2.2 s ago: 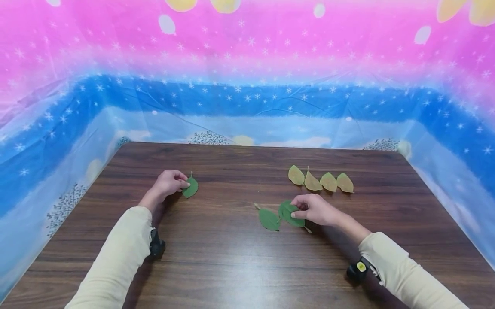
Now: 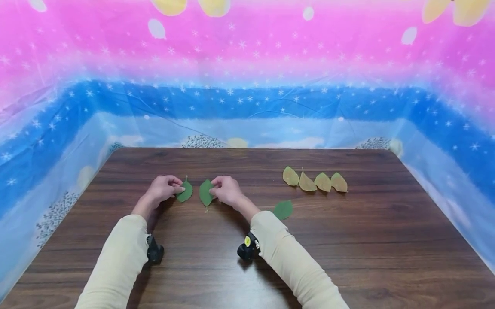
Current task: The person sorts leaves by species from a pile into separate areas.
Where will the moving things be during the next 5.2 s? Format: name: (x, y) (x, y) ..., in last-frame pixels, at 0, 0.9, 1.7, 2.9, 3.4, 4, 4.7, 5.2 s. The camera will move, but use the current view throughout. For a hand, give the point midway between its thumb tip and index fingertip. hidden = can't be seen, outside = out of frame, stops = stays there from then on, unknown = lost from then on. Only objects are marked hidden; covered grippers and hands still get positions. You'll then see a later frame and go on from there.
left hand: (183, 185) (183, 186) (183, 185) (182, 182) (183, 182) (180, 181) (204, 182) (238, 197)
right hand: (207, 187) (201, 183) (201, 182) (202, 177) (223, 159) (248, 181) (274, 208) (274, 216)

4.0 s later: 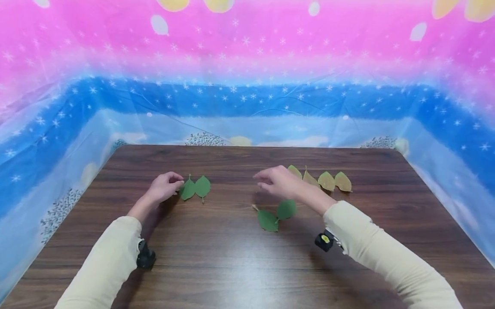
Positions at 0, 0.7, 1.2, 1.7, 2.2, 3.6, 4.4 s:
green leaf: (267, 221) (267, 221) (267, 221) (267, 221) (268, 221) (259, 207) (243, 190)
left hand: (183, 179) (207, 181) (241, 196) (253, 207) (261, 214) (251, 203) (233, 185)
right hand: (251, 180) (277, 207) (277, 215) (277, 217) unknown

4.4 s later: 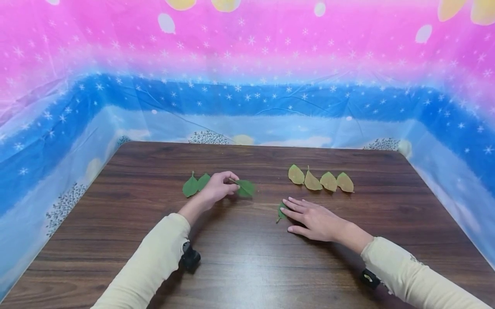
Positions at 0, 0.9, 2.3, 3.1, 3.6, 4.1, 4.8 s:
green leaf: (245, 188) (229, 180) (221, 186) stops
green leaf: (282, 210) (282, 210) (284, 211) (290, 209) (291, 210) (281, 197) (258, 187)
left hand: (236, 184) (223, 172) (215, 179) stops

